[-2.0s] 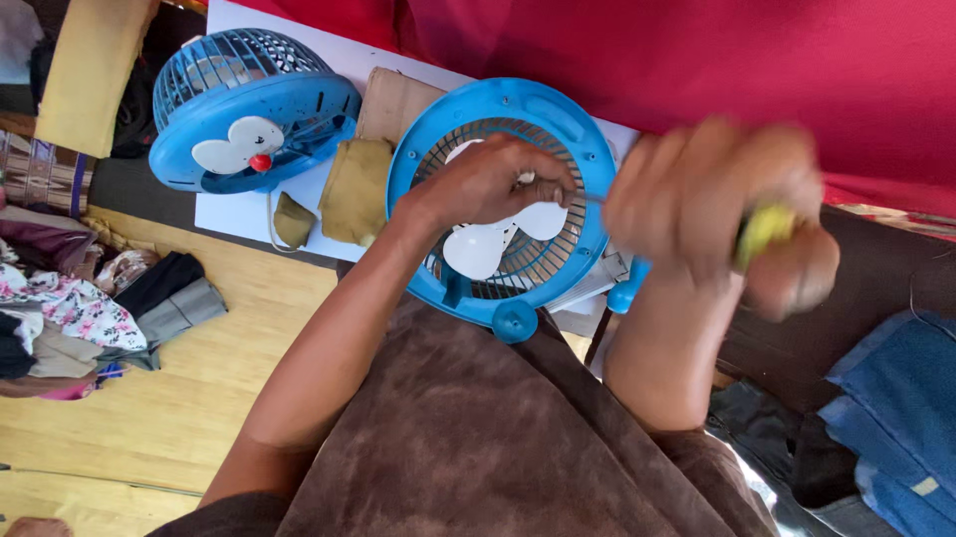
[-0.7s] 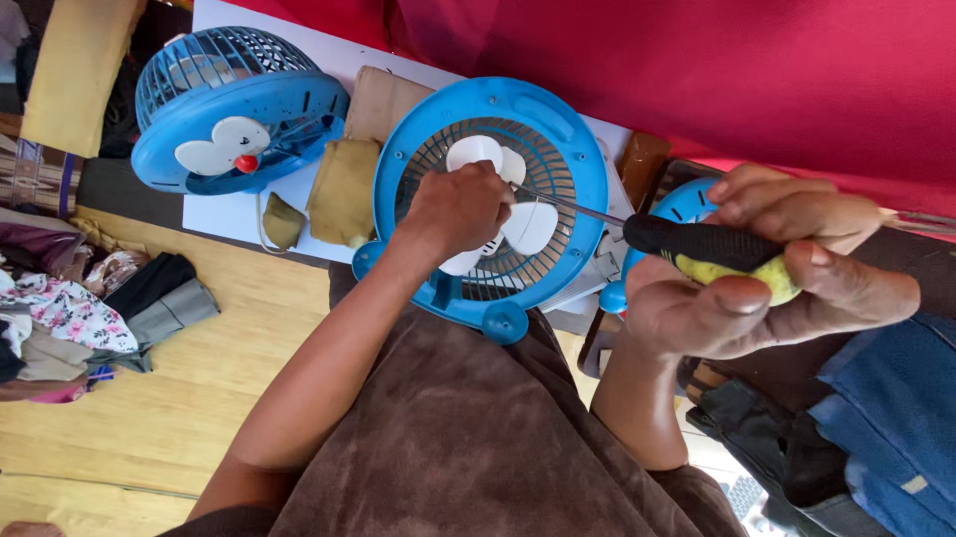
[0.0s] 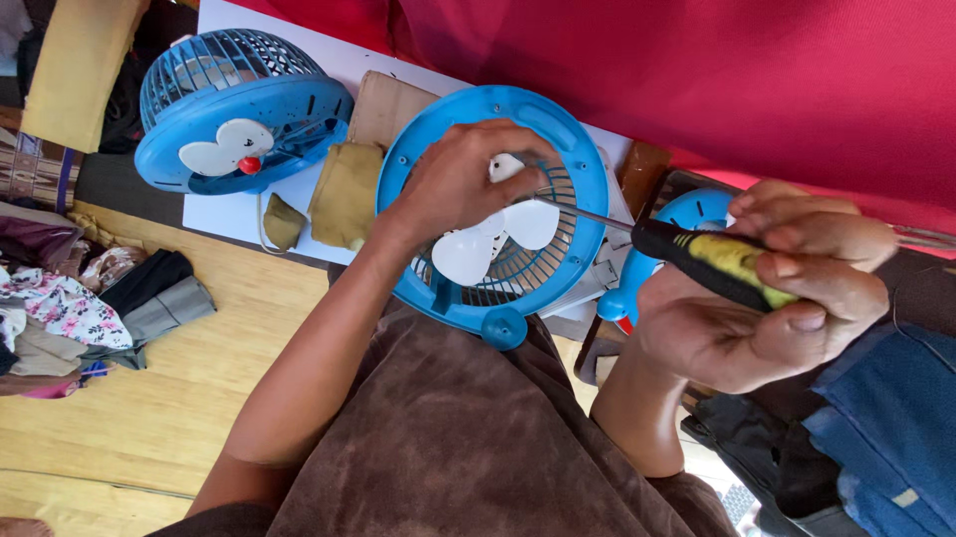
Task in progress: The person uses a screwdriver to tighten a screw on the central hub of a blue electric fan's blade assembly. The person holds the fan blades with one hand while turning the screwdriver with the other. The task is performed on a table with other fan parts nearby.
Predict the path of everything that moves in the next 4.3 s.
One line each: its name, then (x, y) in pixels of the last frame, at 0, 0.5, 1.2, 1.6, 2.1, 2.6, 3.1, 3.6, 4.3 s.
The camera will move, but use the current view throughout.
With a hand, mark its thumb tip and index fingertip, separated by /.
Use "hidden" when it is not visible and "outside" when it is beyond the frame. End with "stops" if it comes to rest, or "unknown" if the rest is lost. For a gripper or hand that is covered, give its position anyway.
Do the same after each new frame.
black and yellow screwdriver: (668, 243) (652, 231) (647, 235) (652, 234) (659, 239) (738, 281) (736, 278) (742, 281) (762, 350)
left hand: (541, 185)/(551, 163) (564, 214)/(572, 201) (557, 220)/(567, 206) (559, 220)/(568, 206) (478, 179)/(484, 136) (497, 207)/(479, 150) (511, 258)/(502, 169) (503, 253)/(505, 177) (497, 283)/(499, 182)
right hand: (827, 316)/(792, 271) (756, 326)/(811, 264) (773, 292)/(761, 252) (796, 305)/(760, 246) (782, 293)/(710, 229) (930, 422)/(858, 298) (909, 415)/(826, 306) (919, 404)/(822, 304) outside/(888, 384)

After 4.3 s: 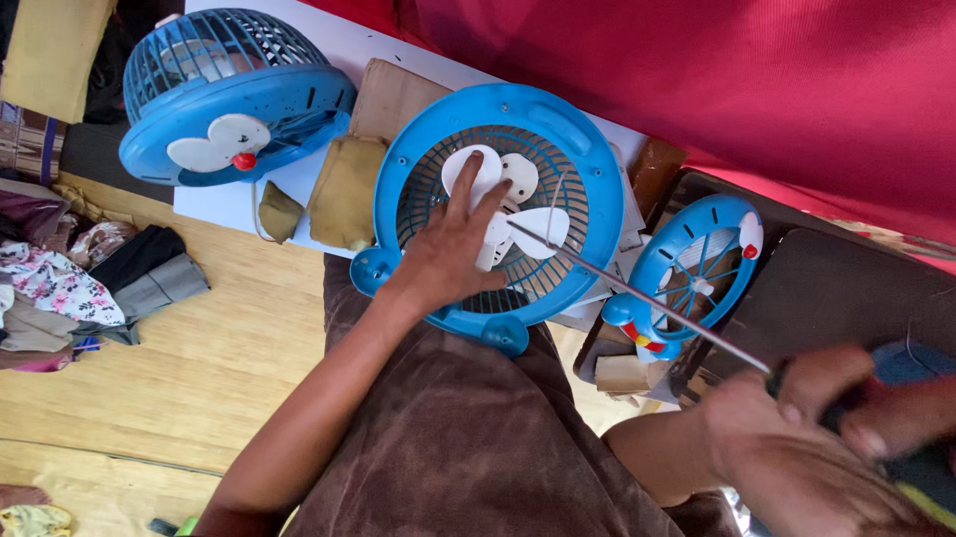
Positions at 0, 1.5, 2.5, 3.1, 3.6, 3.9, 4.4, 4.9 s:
black and yellow screwdriver: (774, 380) (688, 457) (633, 400) (624, 365) (631, 371) (630, 360) (634, 346) (631, 372)
right hand: outside/(907, 429) outside/(681, 423) outside/(763, 529) (720, 521)/(733, 481) outside/(732, 473) (763, 520)/(743, 471) (764, 501)/(743, 439) (716, 523)/(744, 448)

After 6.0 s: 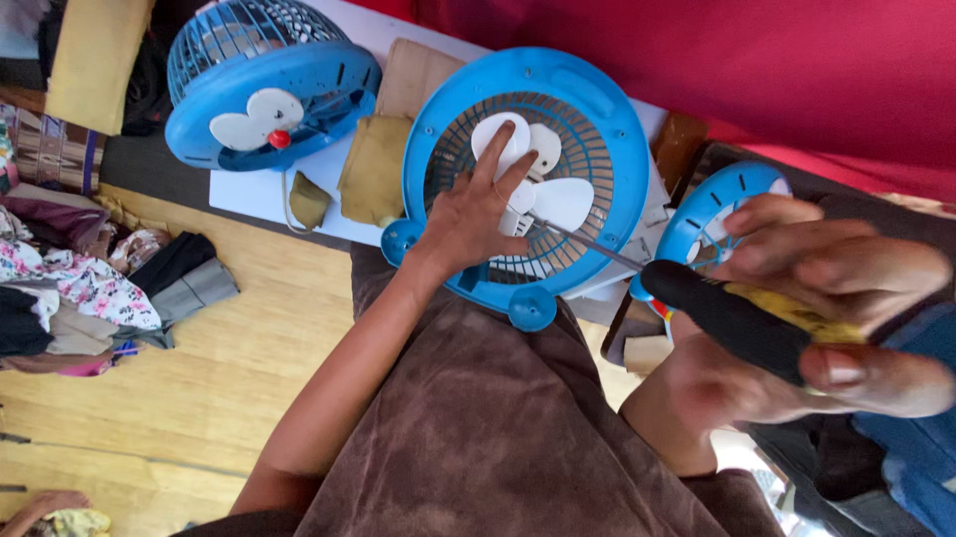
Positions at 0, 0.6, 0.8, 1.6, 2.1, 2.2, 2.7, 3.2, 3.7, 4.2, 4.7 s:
black and yellow screwdriver: (681, 291) (777, 329) (741, 323) (633, 287) (607, 279) (605, 275) (596, 266) (570, 251) (549, 259) (577, 256) (562, 254)
left hand: (518, 253)/(531, 155) (515, 254)/(516, 167) (489, 228)/(464, 171) (508, 243)/(473, 186) (508, 251)/(472, 190) (509, 252)/(472, 192) (509, 253)/(473, 192) (526, 256)/(470, 190) (518, 243)/(473, 188) stops
right hand: (686, 372)/(836, 354) (837, 391)/outside (831, 398)/outside (706, 365)/(731, 284) (608, 344)/(753, 367) (609, 332)/(730, 325) (629, 360)/(721, 335) (615, 361)/(684, 299) (578, 362)/(661, 313) (601, 375)/(686, 324) (594, 382)/(659, 330)

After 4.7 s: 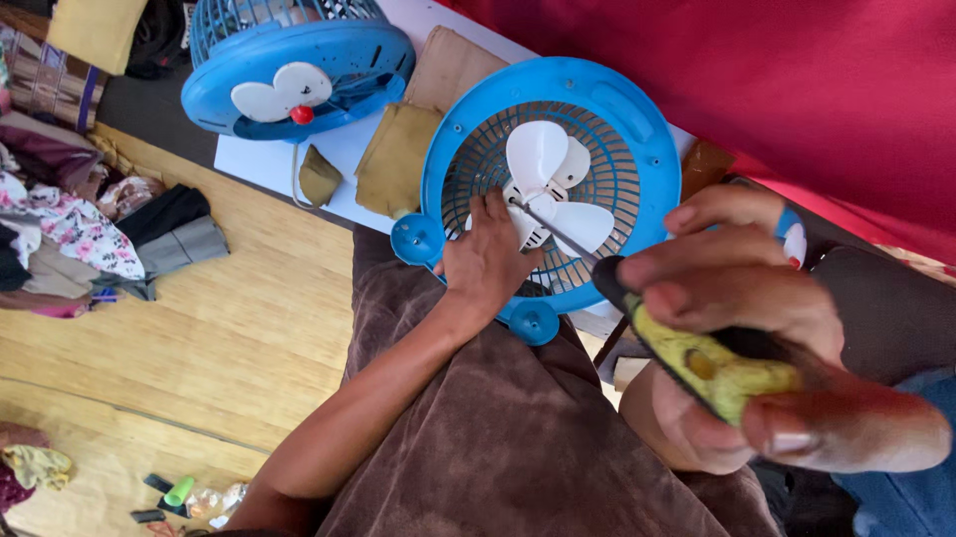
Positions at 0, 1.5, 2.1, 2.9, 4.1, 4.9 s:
black and yellow screwdriver: (627, 292) (620, 290) (631, 300) (623, 297) (819, 361) (788, 301)
right hand: (643, 432)/(734, 396) (701, 417)/(734, 402) (723, 423)/(743, 398) (746, 475)/(725, 353) outside (937, 452)/outside

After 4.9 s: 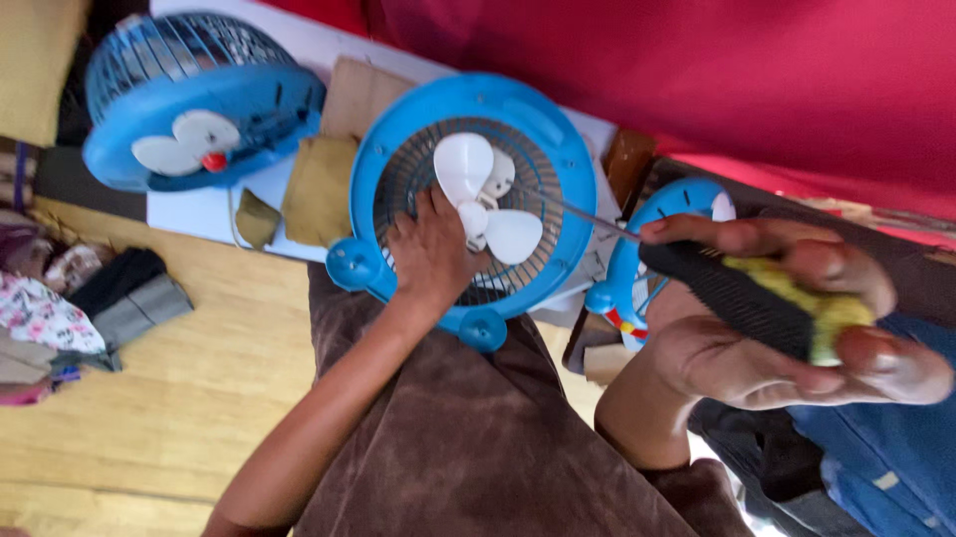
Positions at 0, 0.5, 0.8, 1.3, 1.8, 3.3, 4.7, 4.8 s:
black and yellow screwdriver: (680, 261) (659, 252) (659, 254) (649, 251) (617, 255) (595, 287) (658, 209) (656, 206)
blue fan housing with white blades: (474, 203) (474, 203) (475, 198) (477, 200) (478, 198) (473, 212) (499, 199) (497, 204)
left hand: (484, 256)/(437, 193) (490, 249)/(442, 205) (492, 247)/(441, 202) (492, 248)/(443, 204) (491, 246)/(444, 204) (491, 254)/(438, 204) (426, 259)/(424, 192) (419, 257)/(419, 193)
right hand: (820, 376)/(825, 271) (787, 364)/(810, 283) (817, 375)/(793, 263) (784, 354)/(793, 260) (645, 373)/(720, 324) (643, 324)/(672, 253) (758, 202)/(755, 213) (762, 209)/(747, 220)

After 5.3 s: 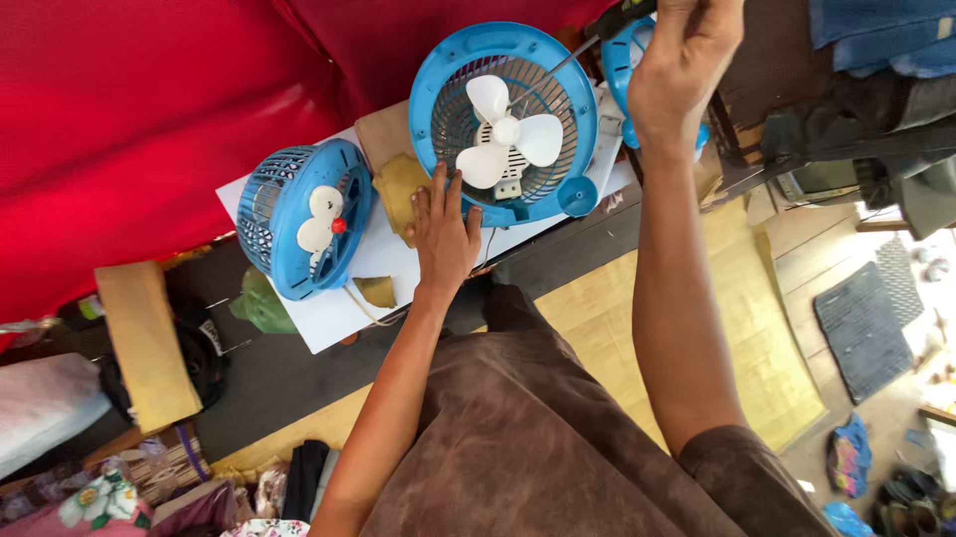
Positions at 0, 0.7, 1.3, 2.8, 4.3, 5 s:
black and yellow screwdriver: (602, 28) (599, 2) outside outside outside (720, 52)
left hand: (477, 207)/(456, 173) (488, 162)/(426, 126) (508, 172)/(464, 159) (503, 153)/(487, 127) (509, 156)/(471, 117) (532, 169)/(490, 107)
right hand: outside outside outside outside outside (801, 69)/(931, 7)

